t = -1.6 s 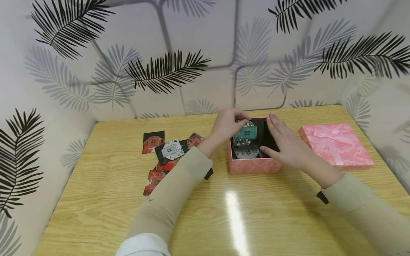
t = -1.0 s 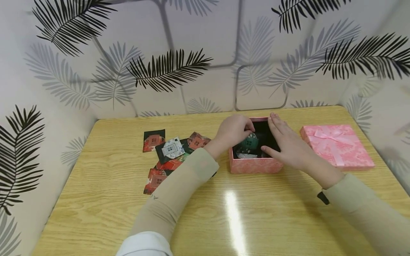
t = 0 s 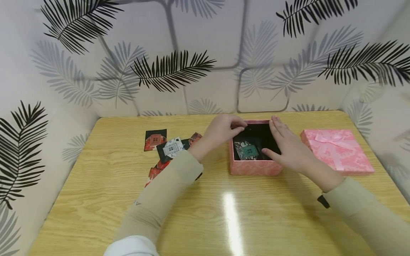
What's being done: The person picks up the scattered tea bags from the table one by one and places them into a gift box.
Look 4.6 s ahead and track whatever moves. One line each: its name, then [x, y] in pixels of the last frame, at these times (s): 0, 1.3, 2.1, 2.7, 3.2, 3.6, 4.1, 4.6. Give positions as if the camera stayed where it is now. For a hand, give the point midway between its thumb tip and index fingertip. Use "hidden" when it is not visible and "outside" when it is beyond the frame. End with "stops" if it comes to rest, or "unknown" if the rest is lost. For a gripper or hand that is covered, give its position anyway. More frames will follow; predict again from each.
left hand: [243, 127] [184, 121] [174, 132] [173, 140] [174, 143] [174, 144] [172, 144] [169, 139]

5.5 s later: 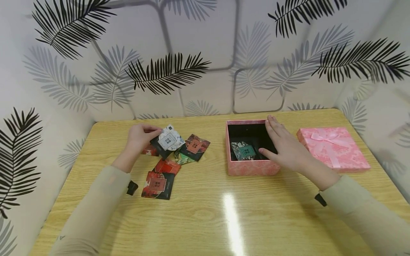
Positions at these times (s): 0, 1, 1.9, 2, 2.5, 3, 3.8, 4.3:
white and black tea bag: [168, 141] [195, 136] [227, 132] [230, 132] [240, 131] [245, 138] [246, 148] [245, 151]
left hand: [166, 130] [192, 123] [222, 120] [224, 120] [233, 119] [242, 126] [246, 136] [245, 133]

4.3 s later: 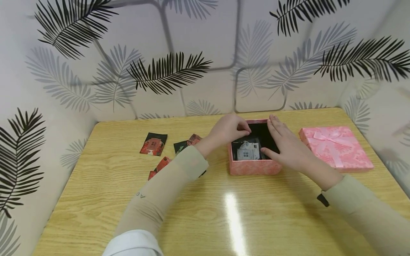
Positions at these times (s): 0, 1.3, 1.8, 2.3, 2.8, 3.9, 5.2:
left hand: [247, 132] [215, 117] [190, 115] [173, 115] [163, 119] [156, 130] [158, 135]

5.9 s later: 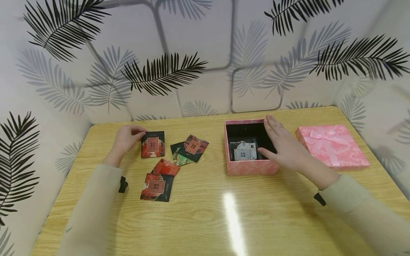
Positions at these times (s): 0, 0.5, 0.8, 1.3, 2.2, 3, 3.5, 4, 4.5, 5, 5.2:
red and black tea bag: [152, 144] [151, 142] [156, 140] [171, 137] [200, 128] [232, 128] [243, 132] [246, 135] [244, 143] [245, 148] [245, 148]
left hand: [152, 132] [150, 128] [155, 126] [169, 121] [198, 112] [226, 113] [236, 116] [240, 120] [241, 126] stops

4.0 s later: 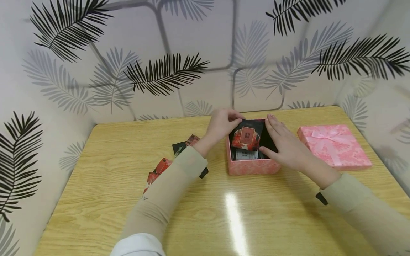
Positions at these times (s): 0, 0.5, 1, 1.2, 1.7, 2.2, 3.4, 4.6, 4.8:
red and black tea bag: [247, 135] [246, 142] [247, 148] stops
left hand: [241, 120] [243, 126] [242, 124] [242, 124] [230, 120] [209, 120] [170, 137] [157, 165] [157, 168]

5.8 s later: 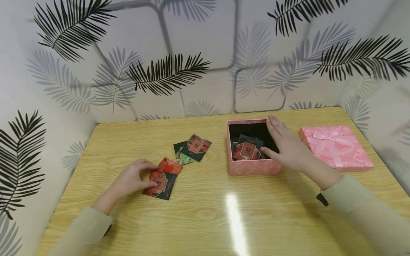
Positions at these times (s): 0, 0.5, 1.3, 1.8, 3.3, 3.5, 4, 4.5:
red and black tea bag: [160, 185] [160, 184] [156, 180] [155, 176] [177, 144] [185, 139] [203, 130] [224, 129]
left hand: [163, 172] [163, 172] [157, 166] [156, 161] [177, 131] [183, 126] [199, 119] [219, 117]

